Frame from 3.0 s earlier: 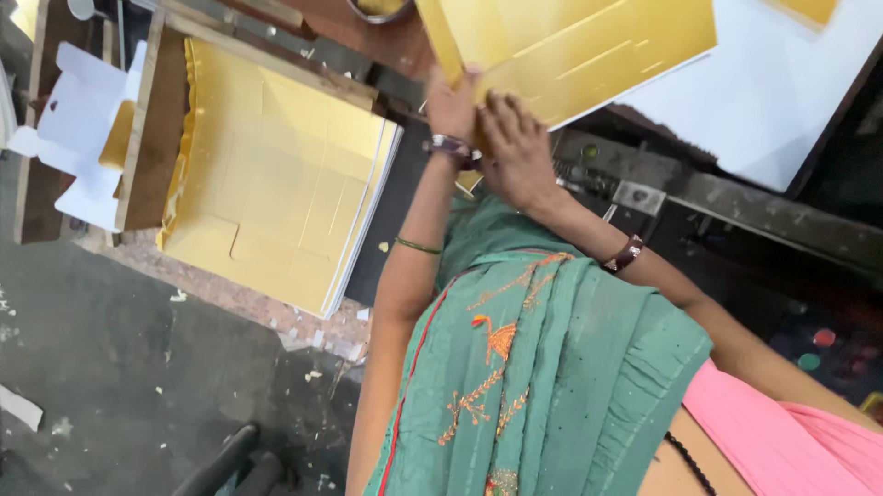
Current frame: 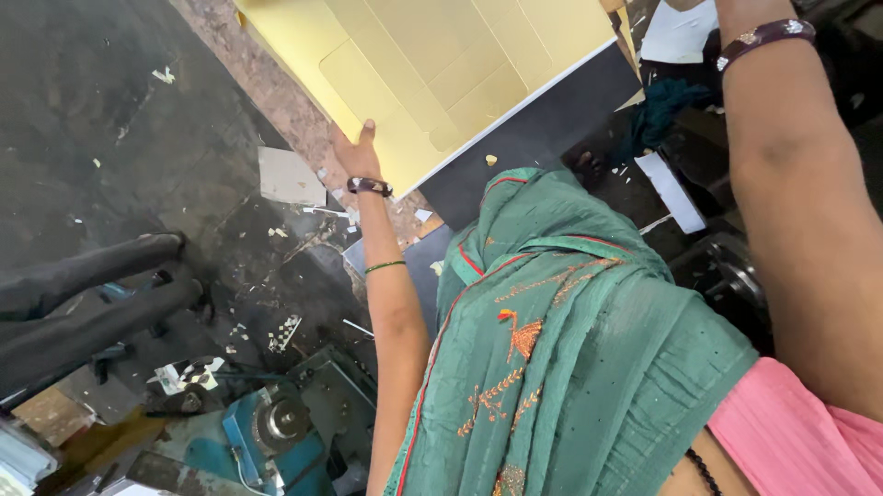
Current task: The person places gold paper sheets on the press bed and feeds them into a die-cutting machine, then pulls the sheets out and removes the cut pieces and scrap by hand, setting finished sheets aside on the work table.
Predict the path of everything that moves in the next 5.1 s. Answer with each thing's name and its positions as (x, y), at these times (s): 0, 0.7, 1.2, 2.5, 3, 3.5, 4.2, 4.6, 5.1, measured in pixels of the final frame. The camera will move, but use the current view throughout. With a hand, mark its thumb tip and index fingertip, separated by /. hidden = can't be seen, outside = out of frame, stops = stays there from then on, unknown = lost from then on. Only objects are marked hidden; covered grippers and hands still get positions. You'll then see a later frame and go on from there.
gold paper sheet: (421, 69) (431, 8) (431, 8) hidden hidden hidden hidden hidden hidden
gold paper sheet: hidden hidden outside (422, 62) (416, 55) (416, 55) hidden hidden hidden
gold paper sheet: hidden hidden hidden hidden hidden outside (402, 75) (418, 57) (422, 16)
left hand: (371, 119)/(349, 108) (435, 76)/(409, 49) (710, 75)/(732, 31) (353, 104)/(310, 98) (355, 72)/(317, 56) (711, 67)/(715, 22) (345, 118)/(332, 107) (357, 104)/(320, 98) (426, 51)/(406, 23)

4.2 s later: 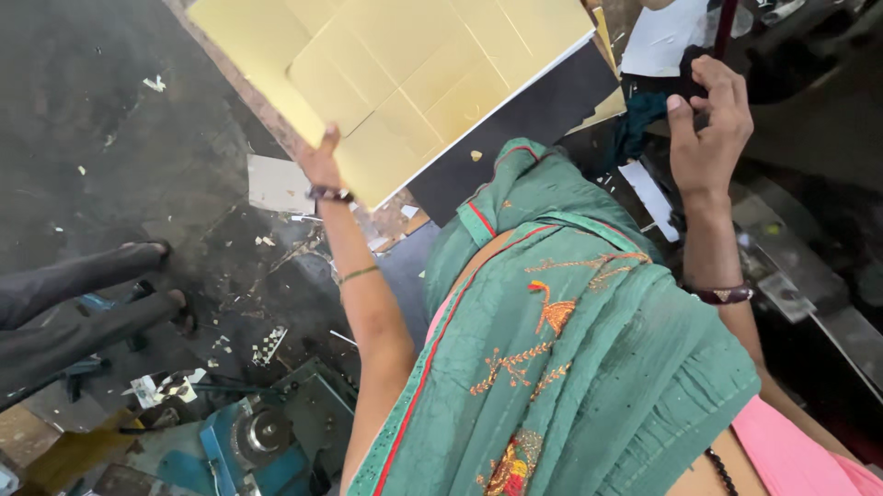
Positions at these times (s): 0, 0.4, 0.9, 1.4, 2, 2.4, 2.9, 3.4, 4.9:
gold paper sheet: (393, 76) (410, 60) (414, 16) (414, 16) hidden hidden hidden hidden hidden
gold paper sheet: hidden hidden hidden outside outside (415, 16) (425, 7) (425, 7) hidden
left hand: (335, 120)/(321, 109) (347, 107)/(310, 100) (418, 55)/(399, 27) (696, 86)/(713, 51) (396, 82)/(377, 69) (359, 103)/(328, 96) (367, 93)/(320, 72) (617, 84)/(629, 51) (351, 113)/(306, 102)
right hand: (678, 103)/(695, 67) (702, 116)/(711, 88) unknown

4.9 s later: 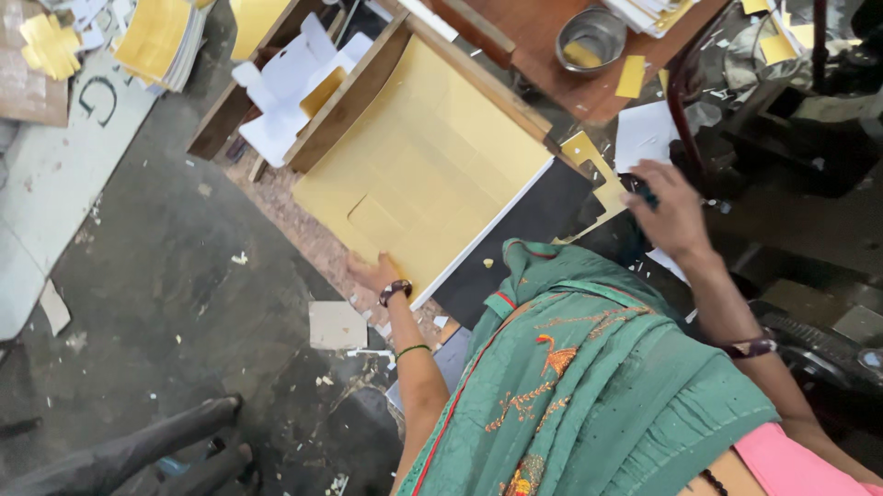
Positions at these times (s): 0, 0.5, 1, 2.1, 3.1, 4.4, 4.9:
gold paper sheet: hidden hidden outside (422, 171) (404, 178) hidden hidden
gold paper sheet: hidden hidden hidden hidden outside (432, 199) (428, 201)
left hand: (382, 249)/(347, 248) (396, 211)/(367, 197) (647, 147)/(647, 115) (405, 259)/(384, 260) (557, 185)/(552, 166) (377, 245)/(356, 243) (402, 260)/(382, 258)

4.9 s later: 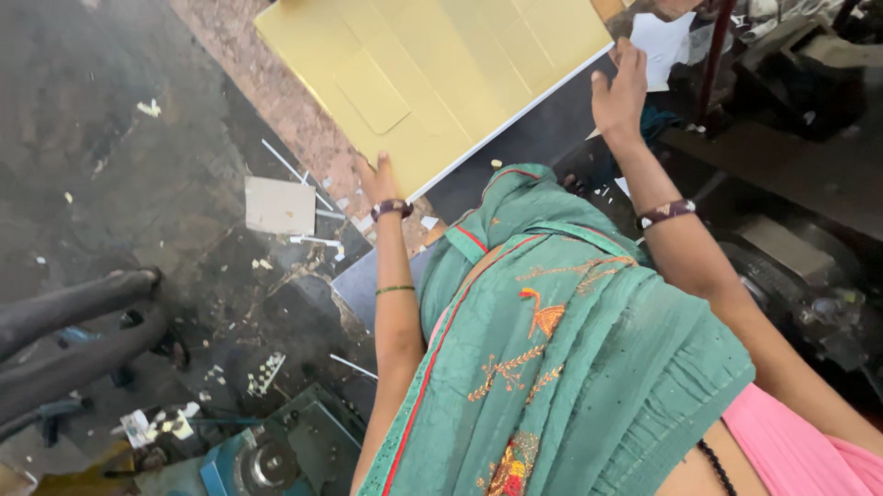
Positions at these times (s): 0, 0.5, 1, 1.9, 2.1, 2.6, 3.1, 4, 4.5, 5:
gold paper sheet: (435, 72) (431, 35) (432, 21) (440, 28) stops
left hand: (382, 145)/(356, 137) (381, 141)/(377, 141) (373, 130)/(365, 135) (377, 139)/(362, 134) (373, 142)/(355, 136) (376, 143)/(330, 135) (393, 94)/(382, 79) (660, 87)/outside (745, 136)/(770, 103) (696, 63)/(696, 44)
right hand: (584, 61)/(607, 25) (577, 3)/(586, 15) (571, 4)/(584, 3) outside outside outside (452, 159)/(452, 121) (653, 92)/(676, 20) unknown

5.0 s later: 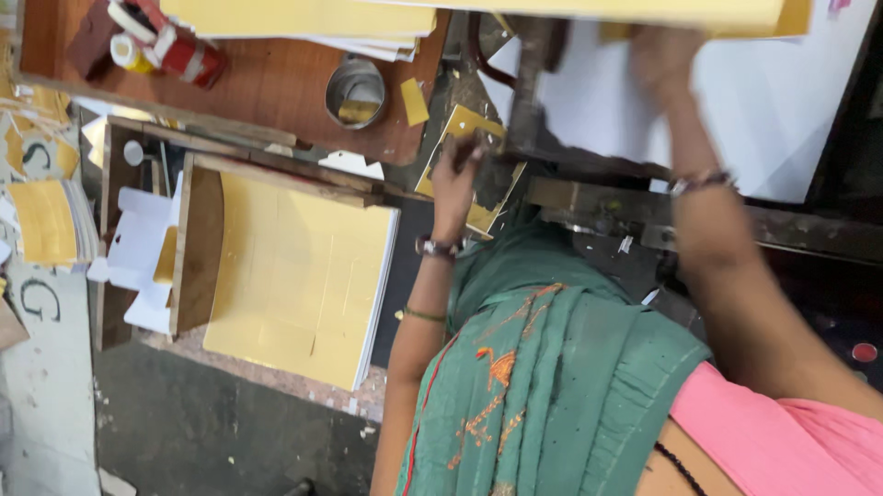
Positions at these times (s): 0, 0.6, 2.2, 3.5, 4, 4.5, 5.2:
gold paper sheet: (648, 14) (287, 290) (271, 309) hidden hidden hidden hidden
gold paper sheet: hidden hidden hidden (313, 282) (278, 310) (278, 310) hidden
gold paper sheet: hidden hidden hidden hidden hidden (600, 62) (298, 289)
left hand: (479, 152)/(473, 135) (292, 356)/(271, 352) (448, 205)/(428, 179) (297, 335)/(276, 350) (308, 292)/(288, 291) (462, 182)/(445, 162) (309, 357)/(295, 356)
right hand: (630, 21)/outside (462, 220)/(449, 190) unknown

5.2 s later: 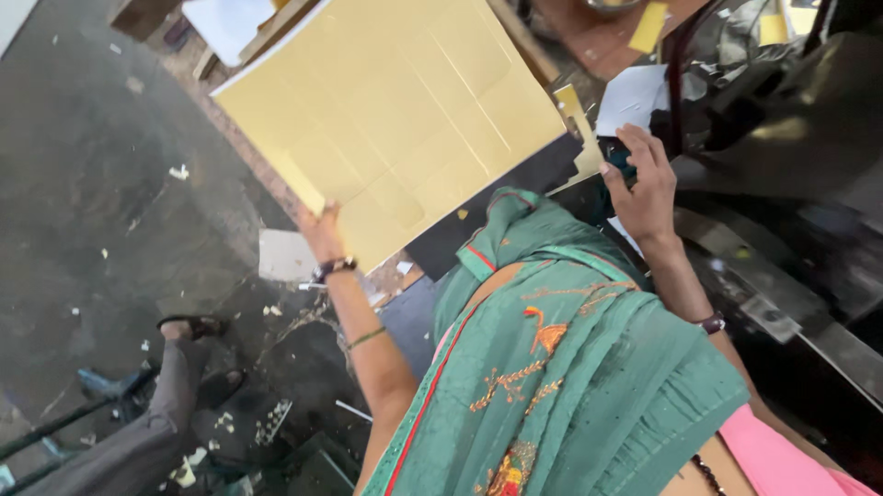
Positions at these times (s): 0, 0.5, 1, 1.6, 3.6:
gold paper sheet: (393, 117) (403, 116) (393, 121) (402, 112) (404, 100)
left hand: (335, 194)/(319, 184) (351, 178)/(322, 173) (336, 178)/(305, 176) (348, 175)/(315, 172) (605, 158)/(609, 136)
right hand: (606, 167)/(619, 132) (603, 175)/(611, 142) (588, 180)/(592, 154) (578, 181)/(580, 155) unknown

